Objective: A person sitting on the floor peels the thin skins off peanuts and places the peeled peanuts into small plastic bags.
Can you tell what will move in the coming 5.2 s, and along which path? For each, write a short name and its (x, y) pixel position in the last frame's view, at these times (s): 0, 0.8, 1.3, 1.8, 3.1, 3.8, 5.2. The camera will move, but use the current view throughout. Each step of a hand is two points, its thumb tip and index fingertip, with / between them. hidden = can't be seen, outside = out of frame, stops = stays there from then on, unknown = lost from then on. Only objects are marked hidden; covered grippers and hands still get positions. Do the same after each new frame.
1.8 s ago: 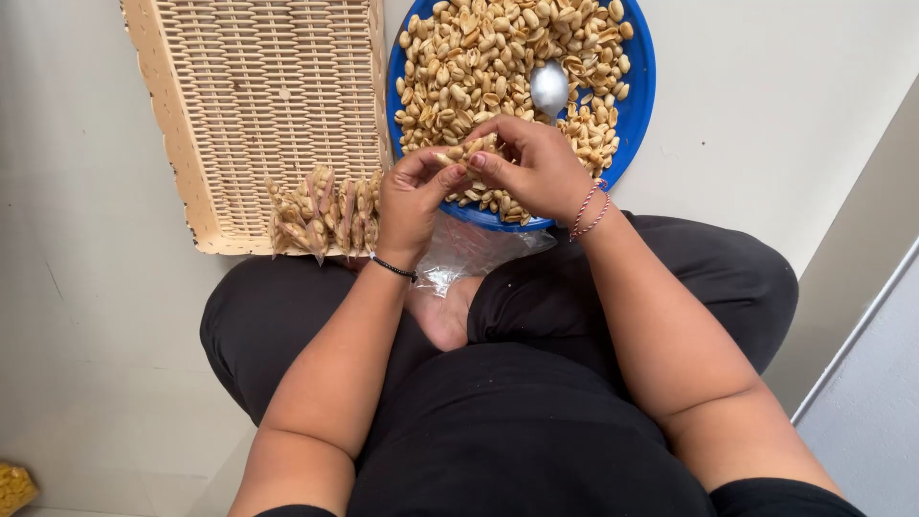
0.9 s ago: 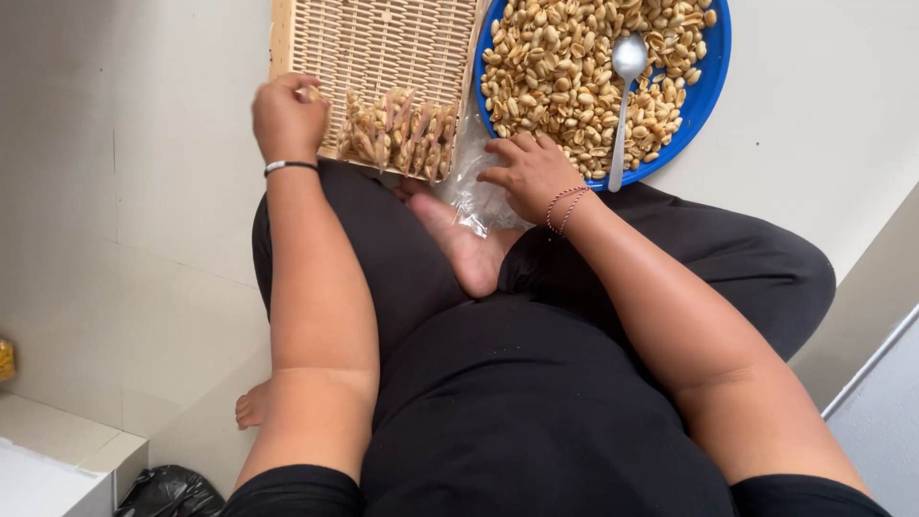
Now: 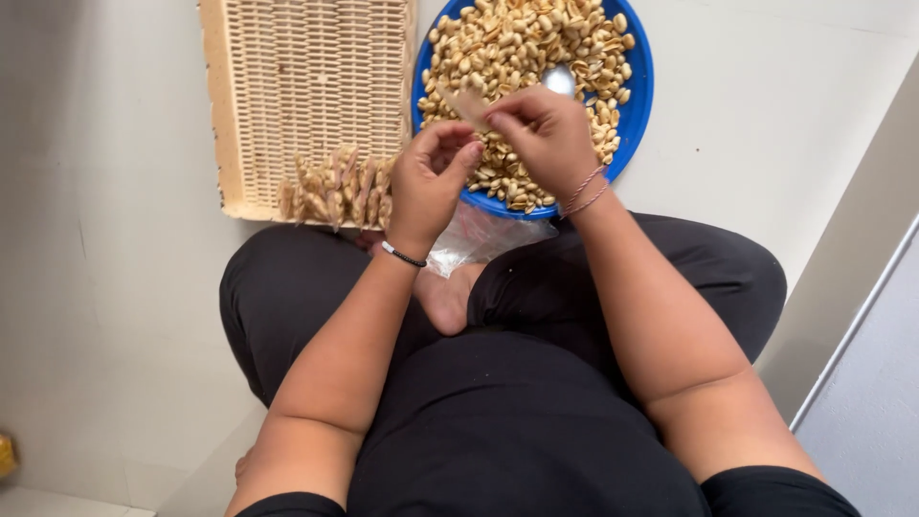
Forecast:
small clear plastic peanut bag: (468, 109) (465, 129) (471, 120) (458, 135) (463, 141) (448, 143) (465, 157)
metal spoon: (560, 89) (560, 89) (560, 89) (560, 89) (559, 136) (579, 105) (620, 73)
left hand: (476, 152)/(473, 133) (456, 143)/(463, 144) (459, 141)/(471, 150) (458, 165)/(451, 181) (476, 159)/(463, 113) (470, 165)/(447, 117) (481, 178)/(465, 130)
right hand: (494, 118)/(490, 116) (469, 150)/(473, 158) (473, 148)/(477, 150) (481, 144)/(475, 155) (547, 123)/(558, 123) (607, 141)/(581, 144) (677, 39)/(649, 52)

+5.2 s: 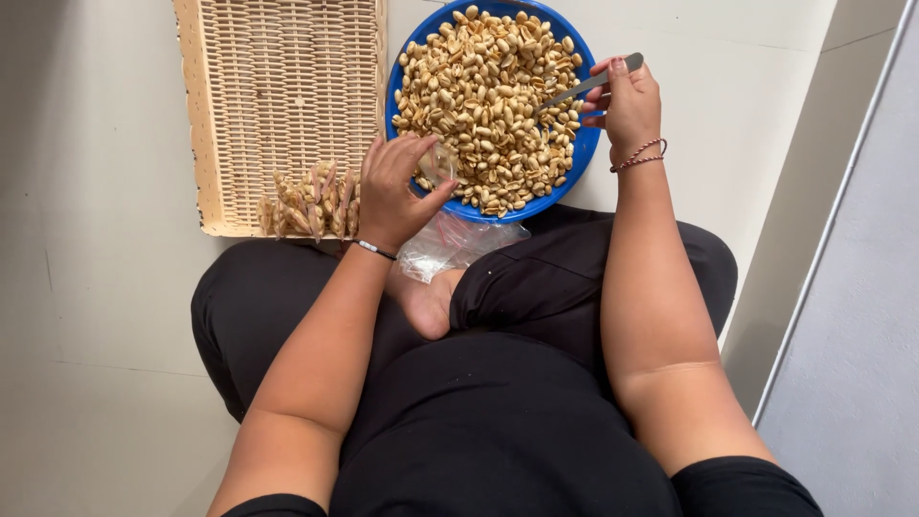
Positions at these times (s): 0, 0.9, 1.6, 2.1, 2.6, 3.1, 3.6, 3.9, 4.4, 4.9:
small clear plastic peanut bag: (437, 164) (437, 162) (451, 160) (463, 154) stops
metal spoon: (573, 92) (527, 94) (507, 107) (503, 112) (501, 128) (524, 126) (487, 130) (612, 54) (572, 90) (584, 84)
left hand: (452, 183)/(436, 138) (450, 169)/(433, 137) (466, 170)/(446, 134) (476, 168)/(460, 125) (485, 169)/(467, 126) (480, 168)/(462, 126) (478, 168)/(459, 130) (469, 168)/(459, 129) (472, 173)/(464, 131) (474, 171)/(466, 130)
right hand: (618, 59)/(596, 70) (578, 44)/(555, 63) (538, 65)/(526, 82) (516, 91)/(513, 99) (511, 121)/(506, 130) (558, 124)/(542, 125) (503, 121)/(492, 130) (671, 32)/(645, 35) (620, 50)/(596, 68) (649, 36)/(618, 56)

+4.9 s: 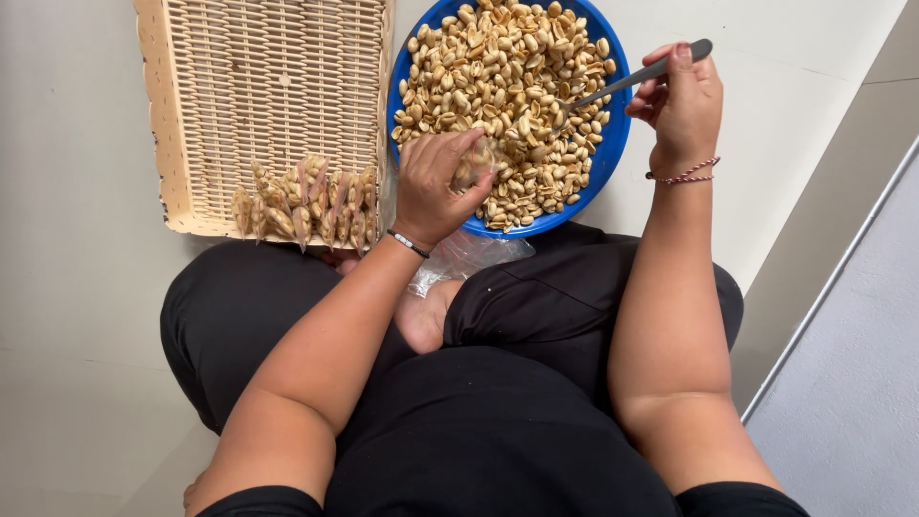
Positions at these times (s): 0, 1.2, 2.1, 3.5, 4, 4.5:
small clear plastic peanut bag: (475, 162) (479, 169) (485, 175) (482, 172) (491, 171) (473, 183)
metal spoon: (610, 89) (553, 131) (558, 167) (597, 131) (592, 94) (575, 118)
left hand: (486, 173)/(481, 130) (488, 181)/(483, 131) (497, 186)/(498, 146) (501, 183)/(488, 146) (491, 182)/(495, 155) (461, 178)/(466, 163)
right hand: (686, 43)/(649, 60) (589, 116)/(577, 107) (576, 174)/(572, 160) (668, 107)/(647, 103) (665, 63)/(642, 71) (623, 118)/(622, 139)

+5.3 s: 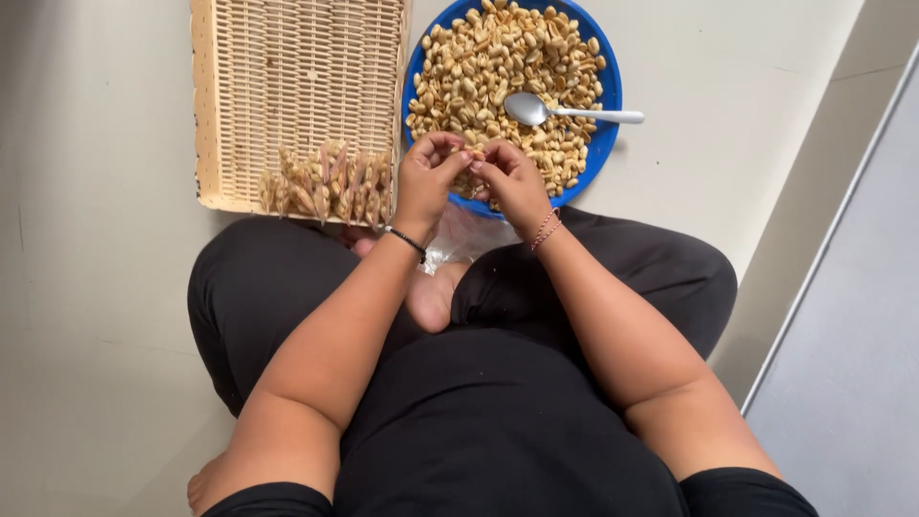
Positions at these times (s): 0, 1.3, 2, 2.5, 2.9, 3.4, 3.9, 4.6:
left hand: (468, 155)/(461, 141) (466, 149)/(455, 133) (467, 148)/(461, 138) (457, 134)/(459, 131) (463, 127)/(461, 124) (465, 128)/(463, 129) (472, 133)/(470, 133) (476, 141)/(476, 145)
right hand: (474, 164)/(478, 160) (472, 162)/(471, 157) (473, 162)/(473, 165) (495, 139)/(484, 150) (481, 153)/(485, 151) (483, 149)/(489, 148) (481, 154)/(484, 149) (476, 154)/(480, 151)

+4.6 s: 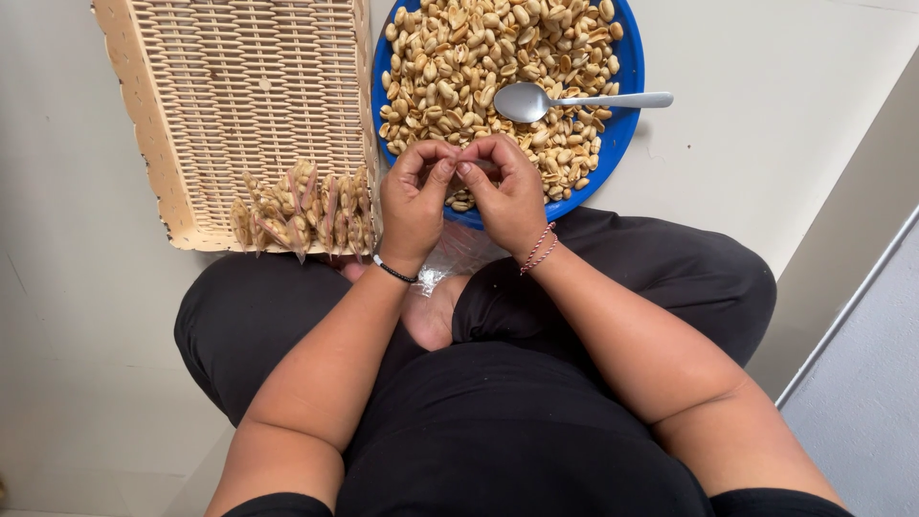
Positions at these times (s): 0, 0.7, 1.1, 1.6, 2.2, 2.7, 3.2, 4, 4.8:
small clear plastic peanut bag: (457, 178) (452, 166) (457, 154) (458, 152) (458, 149) (451, 145) (449, 153) (164, 186) (230, 200)
left hand: (454, 157)/(454, 160) (442, 147)/(442, 137) (464, 162)/(450, 124) (469, 166)/(443, 120) (448, 152)/(436, 131) (438, 145)/(423, 118) (468, 159)/(456, 138) (177, 181)/(169, 186) (220, 201)/(228, 206)
right hand: (457, 168)/(462, 164) (465, 161)/(471, 161) (458, 168)/(452, 164) (455, 171)/(468, 152) (466, 155)/(468, 144) (471, 147)/(473, 143) (477, 129)/(469, 146) (426, 208)/(421, 203) (425, 271)/(406, 252)

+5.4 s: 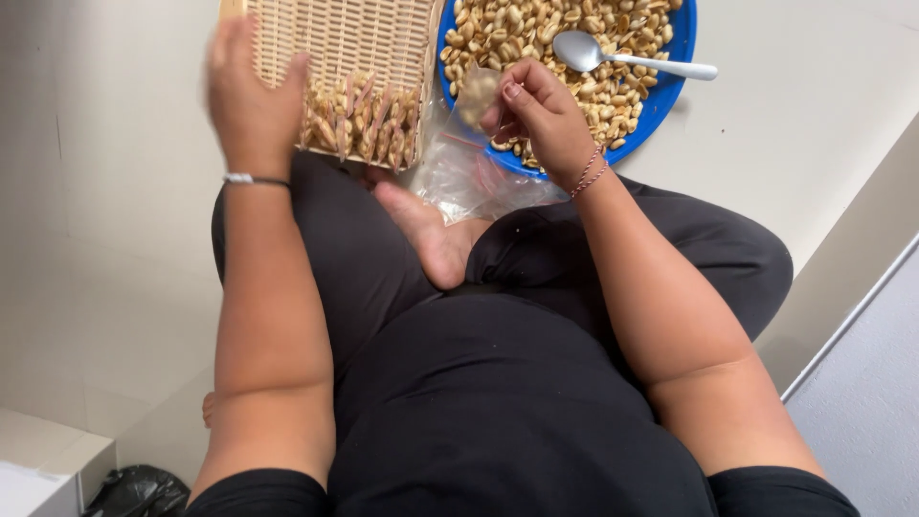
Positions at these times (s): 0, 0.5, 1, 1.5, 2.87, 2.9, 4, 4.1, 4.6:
small clear plastic bag: (480, 98) (495, 76) (475, 123) (471, 108) (481, 121) (482, 116) (492, 109) (494, 106) (492, 101)
left hand: (300, 60)/(252, 22) (468, 101)/(472, 108) (475, 100)/(473, 117) (453, 107)/(450, 126) (481, 141)/(485, 108) (488, 144)/(501, 90) (499, 124)/(498, 80) (501, 119)/(497, 80) (507, 109)/(501, 69)
right hand: (508, 85)/(504, 92) (532, 64)/(544, 32) (483, 118)/(488, 125) (503, 117)/(480, 108) (497, 119)/(501, 129) (498, 117)/(503, 127) (512, 119)/(510, 118) (519, 111)/(519, 111) (698, 81)/(721, 53)

